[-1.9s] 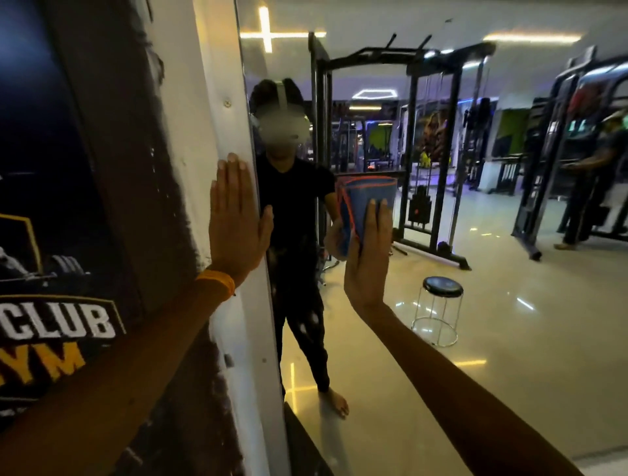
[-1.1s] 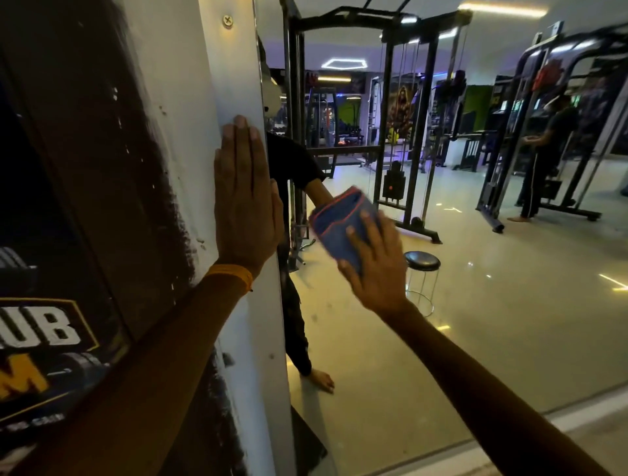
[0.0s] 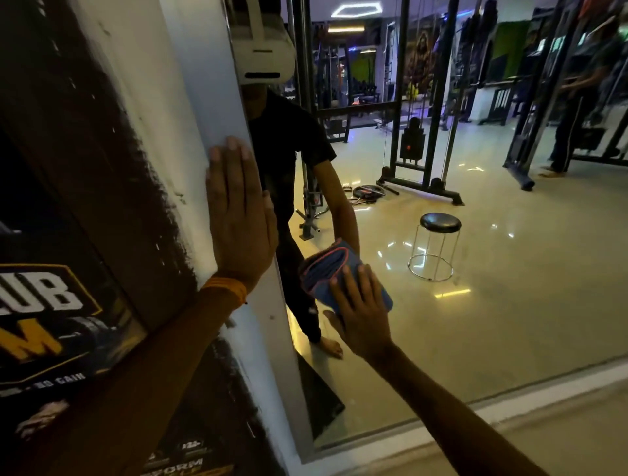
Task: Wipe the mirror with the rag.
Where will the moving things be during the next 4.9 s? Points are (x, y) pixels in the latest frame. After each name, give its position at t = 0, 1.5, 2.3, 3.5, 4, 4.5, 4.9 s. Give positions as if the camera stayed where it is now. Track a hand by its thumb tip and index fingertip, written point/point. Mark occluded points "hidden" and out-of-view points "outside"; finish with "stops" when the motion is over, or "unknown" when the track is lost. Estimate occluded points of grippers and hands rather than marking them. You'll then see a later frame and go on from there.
blue rag with red trim: (345, 283) (342, 282) (318, 272) (305, 209) (314, 221) (331, 220) (437, 151)
left hand: (260, 189)/(234, 150) (265, 232)/(244, 200) (245, 141)/(213, 91) (215, 61)/outside (229, 94)/(198, 39) (246, 142)/(214, 95) (309, 150)/(289, 97)
right hand: (324, 301)/(331, 268) (343, 293)/(330, 279) (317, 286)/(299, 268) (295, 230)/(280, 204) (309, 237)/(302, 204) (315, 245)/(325, 206) (404, 175)/(438, 133)

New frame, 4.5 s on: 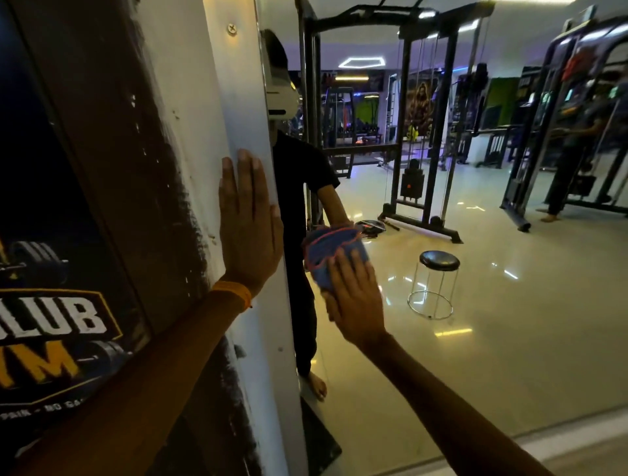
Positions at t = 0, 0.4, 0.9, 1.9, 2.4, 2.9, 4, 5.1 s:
blue rag with red trim: (339, 262) (430, 208) (406, 247) (474, 255) (511, 251) (496, 278) (415, 302) (523, 193)
left hand: (272, 197)/(250, 161) (324, 204)/(310, 164) (341, 211)/(322, 172) (341, 278)/(322, 247) (374, 292)/(361, 262) (379, 299)/(362, 269) (343, 347)/(333, 319) (413, 214)/(402, 175)
right hand: (324, 284)/(334, 250) (402, 227)/(431, 194) (396, 274)/(410, 239) (455, 277)/(473, 250) (490, 270)/(517, 247) (473, 295)/(499, 274) (418, 316)/(417, 301) (505, 217)/(526, 183)

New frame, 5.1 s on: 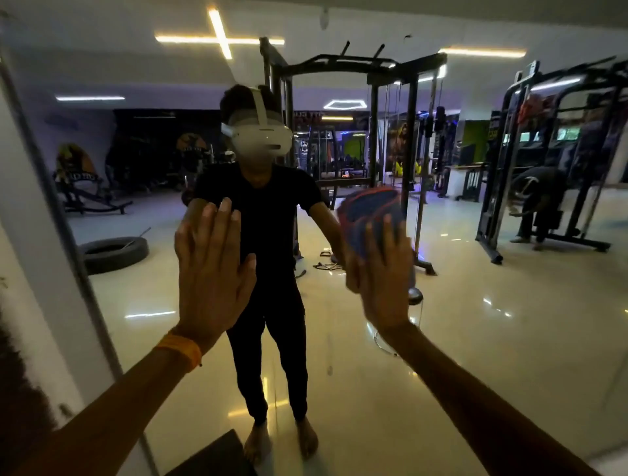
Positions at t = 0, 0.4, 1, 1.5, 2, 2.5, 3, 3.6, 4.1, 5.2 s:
blue rag with red trim: (375, 231) (411, 276) (355, 370) (348, 371) (315, 387) outside outside outside outside outside
left hand: (250, 253)/(228, 210) (273, 296)/(257, 258) (271, 381)/(261, 347) (235, 423)/(230, 390) (206, 456)/(203, 421) outside outside outside outside outside/(146, 474)
right hand: (363, 255)/(373, 220) (394, 294)/(411, 269) (359, 383)/(351, 370) (348, 390)/(347, 372) (323, 403)/(310, 384) outside/(305, 465) outside outside/(258, 474) outside outside

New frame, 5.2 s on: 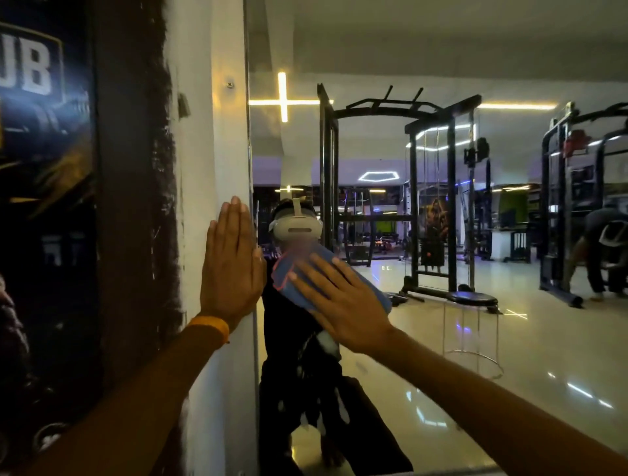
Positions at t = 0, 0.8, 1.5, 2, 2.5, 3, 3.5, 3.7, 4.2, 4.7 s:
blue rag with red trim: (324, 283) (381, 274) (360, 328) (382, 291) (462, 304) (414, 365) (398, 396) (449, 377) (427, 384) (357, 415)
left hand: (258, 249)/(243, 205) (259, 268)/(241, 226) (263, 306)/(248, 267) (269, 321)/(253, 283) (257, 361)/(245, 321) (266, 364)/(250, 327) (268, 407)/(248, 368) (264, 411)/(249, 371) (249, 418)/(244, 377) (261, 424)/(245, 385)
right hand: (308, 302)/(296, 267) (360, 284)/(365, 248) (357, 351)/(343, 317) (371, 304)/(373, 269) (445, 302)/(462, 271) (395, 364)/(414, 334) (377, 407)/(392, 372) (434, 382)/(449, 349) (410, 387)/(432, 359) (342, 434)/(346, 397)

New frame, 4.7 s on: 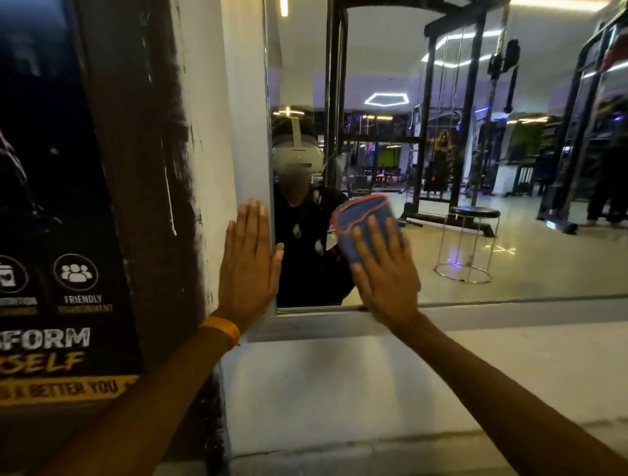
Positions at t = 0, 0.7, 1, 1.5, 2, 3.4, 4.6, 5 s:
blue rag with red trim: (373, 239) (389, 228) (368, 227) (361, 122) (353, 136) (339, 269) (471, 134) (520, 127)
left hand: (277, 245)/(259, 206) (273, 295)/(260, 257) (271, 293)/(259, 253) (257, 150)/(244, 102) (261, 124)/(246, 79) (263, 145)/(248, 100) (290, 178)/(270, 134) (342, 181)/(324, 140)
right hand: (357, 257)/(362, 223) (380, 243)/(387, 209) (355, 243)/(356, 210) (343, 137)/(353, 93) (341, 164)/(342, 119) (337, 289)/(313, 266) (467, 143)/(485, 105) (512, 134)/(527, 104)

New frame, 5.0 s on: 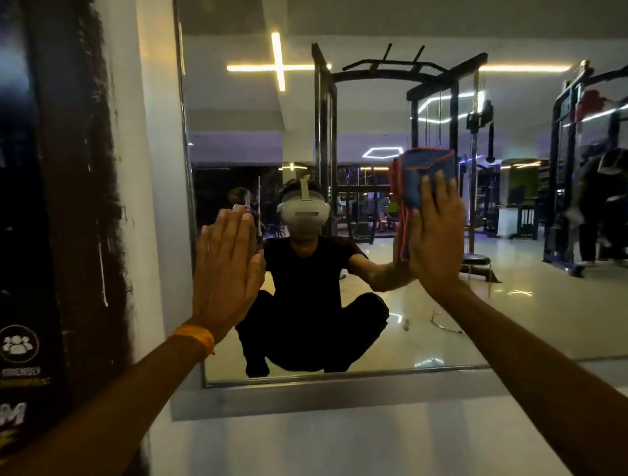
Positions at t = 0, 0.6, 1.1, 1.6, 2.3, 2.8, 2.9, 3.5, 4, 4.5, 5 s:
blue rag with red trim: (427, 196) (361, 286) (401, 323) (429, 329) (426, 315) (393, 331) (377, 360) (382, 348) (409, 308) (432, 261) (481, 242)
left hand: (258, 251)/(243, 214) (284, 263)/(269, 225) (307, 300)/(297, 263) (308, 323)/(299, 283) (302, 325)/(297, 287) (289, 325)/(284, 287) (288, 329)/(284, 292) (266, 340)/(266, 304) (270, 337)/(264, 295) (315, 290)/(306, 250) (328, 272)/(318, 232)
right hand: (417, 203)/(432, 175) (354, 307)/(349, 275) (397, 349)/(398, 315) (427, 357)/(431, 318) (400, 333)/(418, 300) (372, 349)/(369, 316) (362, 383)/(344, 355) (371, 372)/(349, 344) (393, 325)/(390, 293) (426, 267)/(437, 237) (467, 237)/(485, 213)

